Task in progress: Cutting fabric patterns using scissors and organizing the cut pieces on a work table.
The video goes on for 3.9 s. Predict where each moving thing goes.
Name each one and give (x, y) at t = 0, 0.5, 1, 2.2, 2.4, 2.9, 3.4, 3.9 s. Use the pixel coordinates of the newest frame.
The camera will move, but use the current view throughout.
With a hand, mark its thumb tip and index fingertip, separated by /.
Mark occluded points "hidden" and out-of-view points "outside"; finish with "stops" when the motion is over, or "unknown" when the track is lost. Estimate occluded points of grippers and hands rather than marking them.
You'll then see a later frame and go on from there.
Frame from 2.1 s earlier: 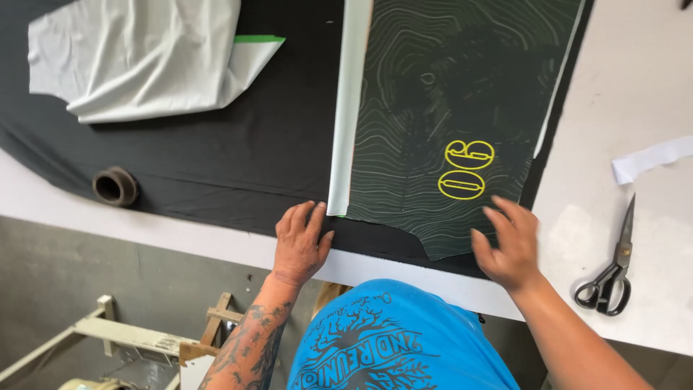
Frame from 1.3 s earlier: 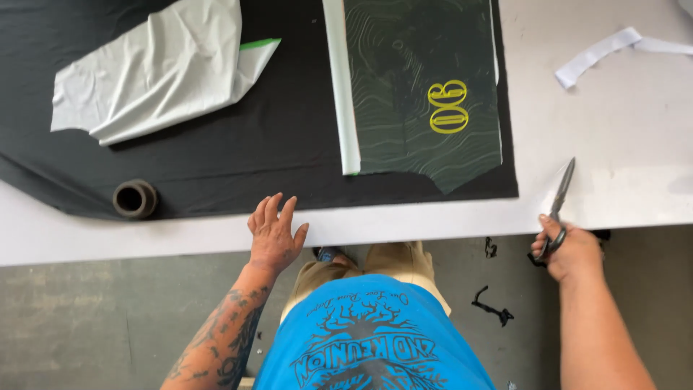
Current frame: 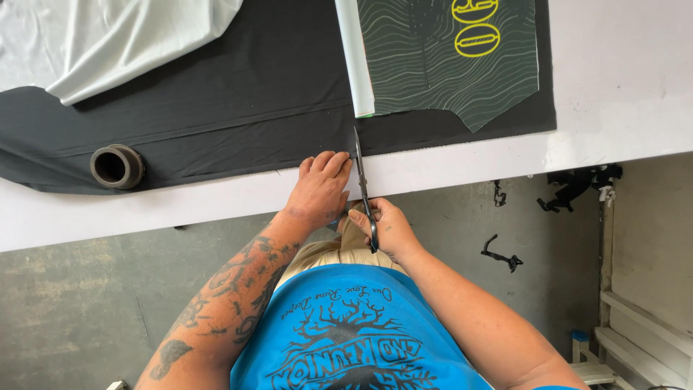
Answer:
black-handled tailor scissors: (364, 195) (359, 162) (351, 116) outside outside outside outside outside
left hand: (347, 194)/(349, 164) (345, 197)/(350, 167) (345, 200)/(351, 168) (348, 175)/(352, 165) (341, 114)/(339, 110) (318, 103)/(307, 74) stops
right hand: (347, 211)/(359, 211) (345, 181)/(358, 186) (340, 133)/(351, 146) (320, 24)/(337, 53) (317, 30)/(335, 50) outside/(329, 3) outside outside

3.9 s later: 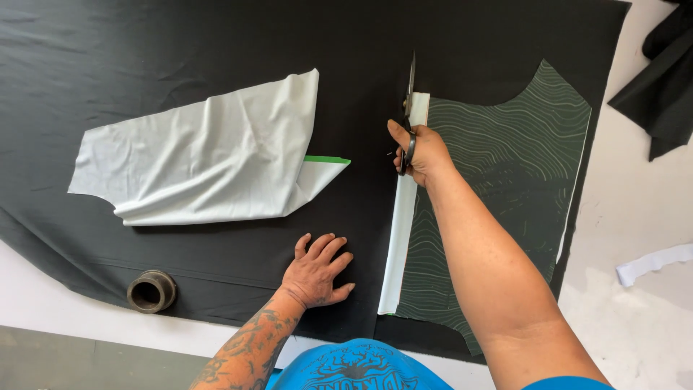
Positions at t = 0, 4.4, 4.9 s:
black-handled tailor scissors: (407, 114) outside (612, 351)
large black fabric sheet: (227, 227) (126, 170) (132, 201)
left hand: (350, 286)/(347, 257) (343, 248)/(341, 225) (271, 272)/(252, 259)
right hand: (389, 118)/(399, 136) outside (588, 382)/(613, 385)

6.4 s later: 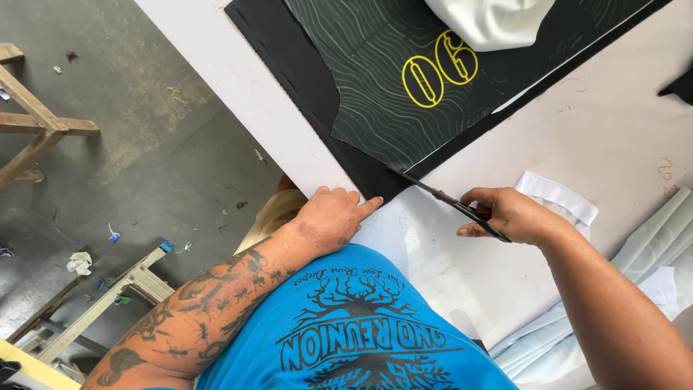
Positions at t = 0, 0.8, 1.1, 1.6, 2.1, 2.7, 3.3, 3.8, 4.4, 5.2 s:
black-handled tailor scissors: (453, 203) (424, 188) (412, 180) (396, 189) (323, 198) (314, 193) (330, 182) (361, 166) (366, 123) (331, 67)
left hand: (357, 224)/(376, 199) (359, 218)/(379, 197) (358, 216)/(381, 197) (337, 206)/(354, 192) (285, 156)/(307, 128) (284, 159)/(311, 129) (286, 157)/(311, 131) (288, 157)/(311, 131) stops
right hand: (461, 237)/(463, 211) (428, 223)/(435, 196) (416, 216)/(424, 191) (400, 228)/(410, 201) (299, 224)/(308, 217) (287, 216)/(298, 212) (312, 207)/(316, 203) (347, 196)/(356, 187) (358, 160)/(372, 152) (324, 111)/(344, 100)

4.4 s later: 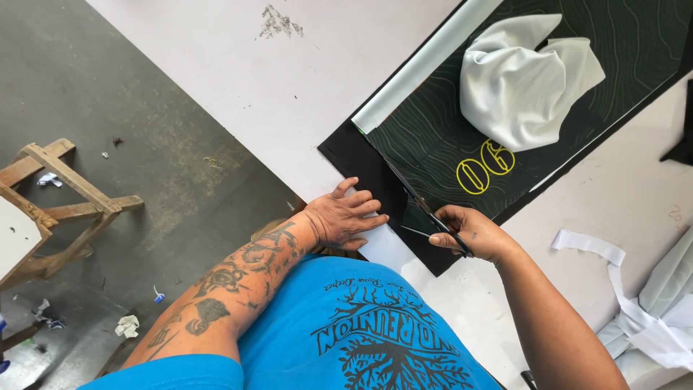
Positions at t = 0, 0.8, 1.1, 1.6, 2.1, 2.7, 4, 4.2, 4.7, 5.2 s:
black-handled tailor scissors: (424, 208) (395, 171) (391, 185) (451, 355) outside (433, 322) (414, 267) (426, 260) (446, 250) (464, 235)
dark green patterned fabric panel with yellow 06: (520, 97) (520, 97) (520, 97) (520, 97) (520, 97) (478, 105) (449, 89) stops
black fabric offcut: (374, 179) (374, 179) (369, 181) (407, 337) outside hidden hidden hidden hidden hidden
left hand: (359, 240)/(380, 218) (362, 239)/(380, 218) (359, 238)/(376, 219) (410, 286)/(424, 267) (401, 253)/(421, 221) (414, 187)/(432, 169) (416, 219)/(451, 193) stops
right hand: (424, 242)/(430, 228) (396, 209)/(405, 193) (384, 226)/(398, 195) (418, 370)/(446, 359) outside (419, 345)/(414, 331) (400, 274)/(399, 272) (413, 262)/(411, 263) (435, 248)/(429, 251) (452, 231)/(444, 238)

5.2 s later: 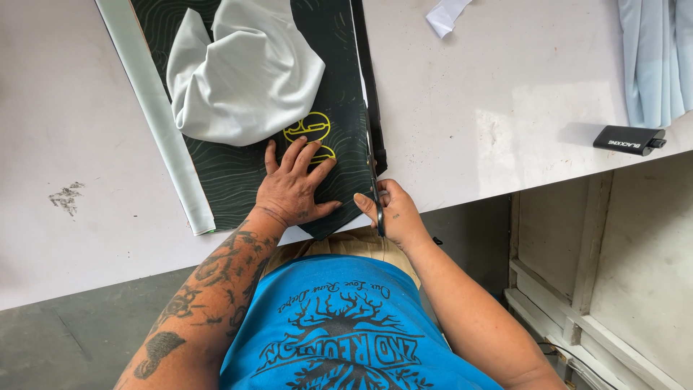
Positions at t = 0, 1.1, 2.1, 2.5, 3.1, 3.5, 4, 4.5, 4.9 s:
black-handled tailor scissors: (375, 179) (368, 138) (365, 105) (362, 75) (357, 34) (352, 4) outside (450, 6) outside
right hand: (354, 196)/(369, 193) (345, 144)/(361, 151) (343, 111)/(360, 124) (338, 80)/(356, 95) (331, 41)/(352, 64) (326, 16)/(349, 38) outside/(346, 15) (450, 40)/(449, 39) outside

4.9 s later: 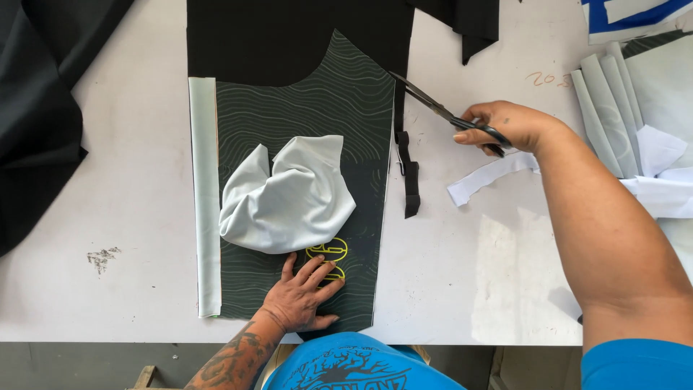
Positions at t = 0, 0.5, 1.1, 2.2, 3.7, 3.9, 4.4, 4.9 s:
black-handled tailor scissors: (449, 115) (437, 110) (412, 88) (459, 119) (480, 293) stops
dark green patterned fabric panel with yellow 06: (292, 195) (292, 195) (292, 195) (292, 195) (303, 194) (303, 225) (309, 191) (310, 183)
left hand: (333, 319)/(341, 282) (333, 318)/(341, 281) (334, 319)/(342, 281) (336, 319)/(344, 281) (207, 301)/(210, 296) (199, 325)/(197, 319) (222, 295)/(231, 264) (256, 231)/(259, 214)
right hand: (456, 139)/(462, 138) (438, 132)/(448, 130) (411, 112)/(425, 110) (450, 164)/(471, 143) (361, 331)/(361, 319) (369, 349)/(368, 339) (335, 298)/(337, 272) (316, 257)/(324, 227)

